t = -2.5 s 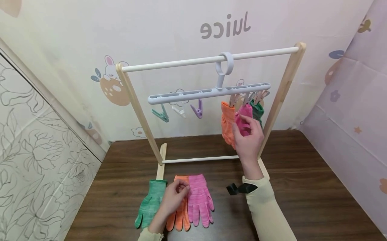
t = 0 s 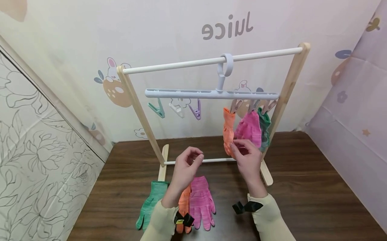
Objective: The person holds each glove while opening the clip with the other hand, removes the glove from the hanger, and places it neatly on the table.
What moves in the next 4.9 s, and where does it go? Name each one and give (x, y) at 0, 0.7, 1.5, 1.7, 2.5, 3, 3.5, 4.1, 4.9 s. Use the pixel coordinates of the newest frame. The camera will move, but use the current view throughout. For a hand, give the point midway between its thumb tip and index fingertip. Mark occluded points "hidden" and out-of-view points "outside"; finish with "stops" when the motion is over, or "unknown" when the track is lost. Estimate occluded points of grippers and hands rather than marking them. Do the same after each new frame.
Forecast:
orange knit glove: (229, 133) (226, 134) (228, 139) (227, 141) (233, 140) (234, 139) (230, 147) (228, 162) (225, 182)
left hand: (209, 156) (217, 139) (238, 116) (241, 113) (243, 111) (244, 111) (243, 110) (245, 111) (246, 113)
right hand: (238, 143) (232, 146) (229, 148) (230, 150) (234, 148) (238, 143) (238, 143) (239, 150) (236, 172)

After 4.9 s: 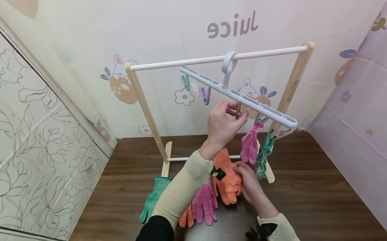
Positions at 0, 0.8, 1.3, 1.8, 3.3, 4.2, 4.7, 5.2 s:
orange knit glove: (228, 178) (225, 192) (230, 198) stops
pink knit glove: (250, 145) (250, 145) (250, 145) (250, 145) (248, 147) (254, 146) (254, 148) (251, 154)
left hand: (250, 110) (250, 109) (249, 109) (249, 109) (252, 110) (254, 109) (257, 113) (268, 118)
right hand: (239, 169) (238, 181) (243, 176) (258, 161) (261, 143) (269, 144) (269, 143) (265, 143)

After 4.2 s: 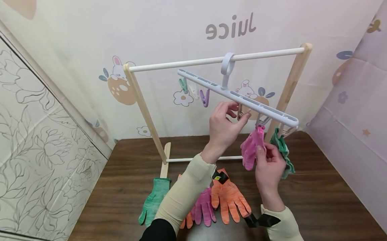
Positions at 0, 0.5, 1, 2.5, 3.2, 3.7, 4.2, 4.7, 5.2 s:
pink knit glove: (252, 147) (252, 149) (249, 154) (248, 158) (247, 161) (248, 166) (249, 167) (249, 172) (251, 183)
left hand: (252, 110) (256, 114) (266, 119) (270, 118) (270, 118) (272, 118) (272, 120) (270, 120) (269, 120)
right hand: (267, 144) (267, 144) (263, 144) (263, 146) (261, 149) (263, 150) (265, 156) (264, 162) (262, 172)

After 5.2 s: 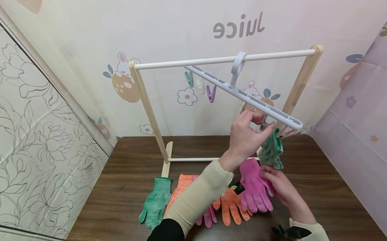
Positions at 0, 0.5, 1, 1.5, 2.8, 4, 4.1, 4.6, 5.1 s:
pink knit glove: (255, 186) (256, 195) (255, 199) stops
green knit glove: (272, 150) (272, 150) (272, 150) (272, 150) (272, 150) (272, 150) (268, 154) (267, 158) (266, 166)
left hand: (276, 122) (277, 123) (276, 123) (275, 123) (275, 123) (276, 125) (275, 125) (273, 124) (283, 134)
right hand: (265, 174) (262, 181) (264, 186) (271, 182) (279, 157) (283, 154) stops

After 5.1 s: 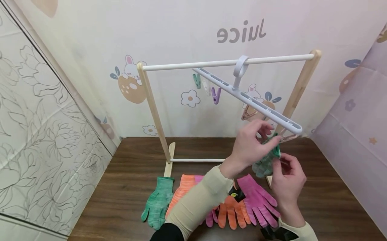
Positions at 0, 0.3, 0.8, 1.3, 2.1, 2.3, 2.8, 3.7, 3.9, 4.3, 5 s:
green knit glove: (266, 161) (266, 164) (265, 167) (263, 171) (263, 173) (262, 173) (262, 173) (267, 173) (267, 175) (265, 177) (273, 177)
pale lavender clip hanger: (237, 93) (237, 93) (236, 92) (236, 92) (236, 92) (235, 92) (235, 92) (235, 92) (235, 92) (229, 95) (227, 95)
left hand: (283, 134) (292, 139) (293, 137) (293, 136) (293, 137) (292, 136) (290, 136) (290, 134) (290, 133) stops
right hand: (285, 156) (283, 156) (280, 157) (277, 156) (282, 156) (280, 157) (277, 161) (277, 164) (275, 166) (277, 165) (287, 161)

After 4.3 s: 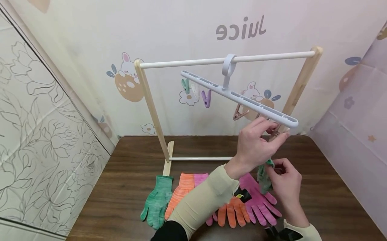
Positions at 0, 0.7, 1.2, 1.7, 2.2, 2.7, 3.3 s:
green knit glove: (264, 176) (273, 176) (280, 186) (277, 196) stops
left hand: (292, 131) (292, 131) (291, 131) (290, 132) (290, 133) (289, 134) (272, 145)
right hand: (276, 164) (287, 160) (288, 166) (282, 176) (283, 177) (289, 176) (281, 173)

